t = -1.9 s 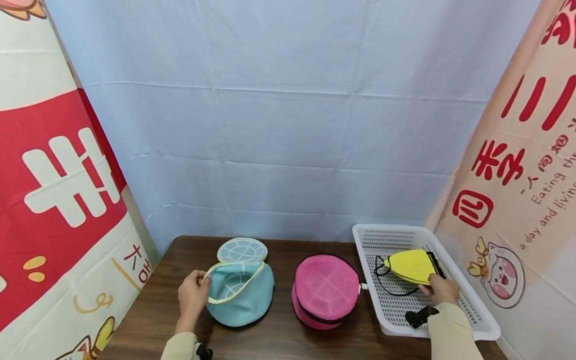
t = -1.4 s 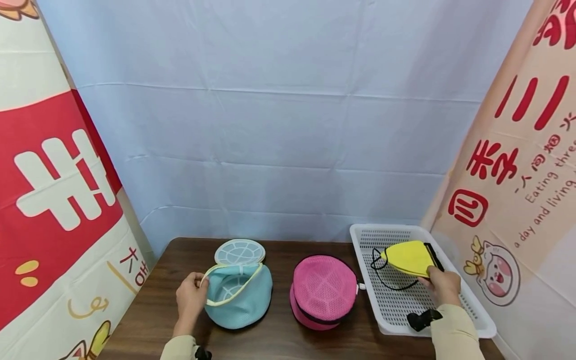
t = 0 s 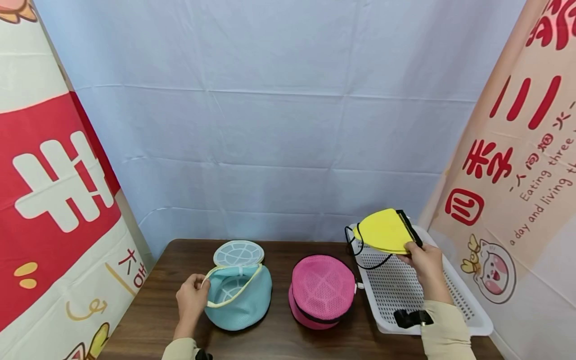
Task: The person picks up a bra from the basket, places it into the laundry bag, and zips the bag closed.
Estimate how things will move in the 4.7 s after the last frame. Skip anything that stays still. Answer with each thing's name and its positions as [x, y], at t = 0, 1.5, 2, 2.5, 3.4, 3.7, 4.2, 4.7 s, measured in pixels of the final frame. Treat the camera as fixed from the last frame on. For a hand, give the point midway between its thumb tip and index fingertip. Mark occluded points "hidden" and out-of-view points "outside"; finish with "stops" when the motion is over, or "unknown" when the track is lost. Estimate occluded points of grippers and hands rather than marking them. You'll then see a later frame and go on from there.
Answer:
yellow bra with black straps: [385, 231] [334, 229] [312, 234] [294, 236] [268, 242] [260, 242] [254, 242] [253, 255]
right hand: [415, 241] [361, 240] [339, 242] [321, 244] [294, 251] [287, 252] [281, 251] [279, 256]

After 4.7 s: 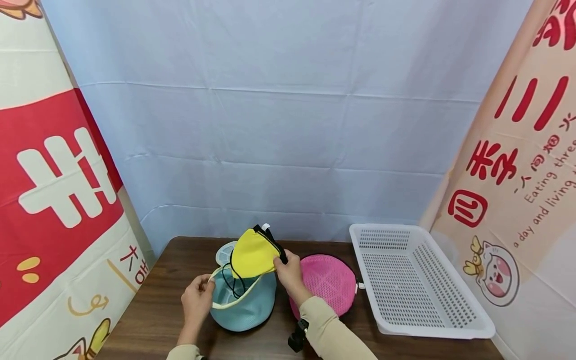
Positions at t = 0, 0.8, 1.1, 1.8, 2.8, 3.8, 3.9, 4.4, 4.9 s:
yellow bra with black straps: [255, 254] [244, 276] [242, 280] [237, 287] [237, 291] [235, 299] [234, 301] stops
light blue mesh laundry bag: [243, 299] [244, 300] [242, 302] [242, 305] [240, 306] [242, 312] stops
right hand: [281, 255] [270, 266] [268, 271] [262, 273] [260, 283] [251, 283] [250, 282] [250, 287] [248, 289]

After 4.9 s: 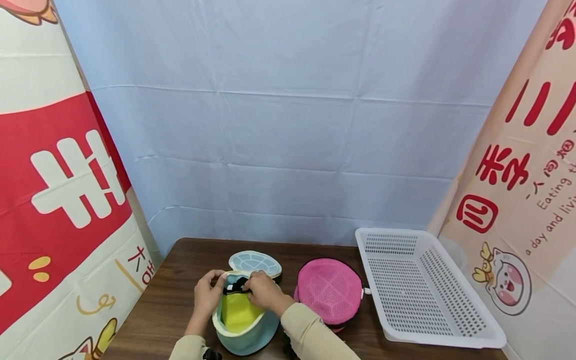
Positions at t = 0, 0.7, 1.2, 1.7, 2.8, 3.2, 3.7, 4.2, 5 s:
right hand: [253, 291] [246, 299] [250, 306] [248, 308] [253, 278] [262, 263] [271, 262] [279, 269] [280, 262]

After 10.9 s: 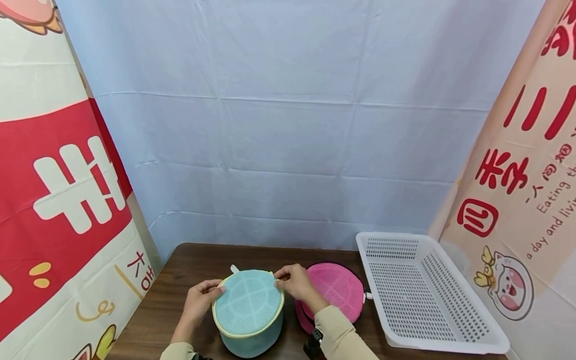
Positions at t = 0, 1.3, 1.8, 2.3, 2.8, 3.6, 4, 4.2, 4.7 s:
left hand: [230, 284] [229, 280] [228, 280] [225, 277] [230, 271] [247, 269] [255, 275] [251, 276] [249, 276]

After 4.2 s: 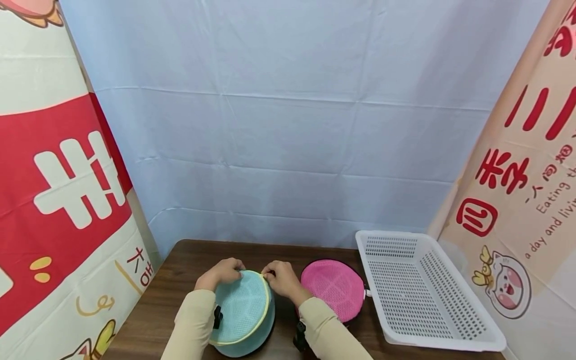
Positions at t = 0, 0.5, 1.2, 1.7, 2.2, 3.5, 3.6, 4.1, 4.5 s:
light blue mesh laundry bag: [241, 312] [241, 313] [241, 311] [242, 310] [243, 309] [244, 303] stops
left hand: [251, 273] [248, 273] [243, 270] [237, 270] [236, 270] [233, 265] [235, 261] [257, 261] [261, 263]

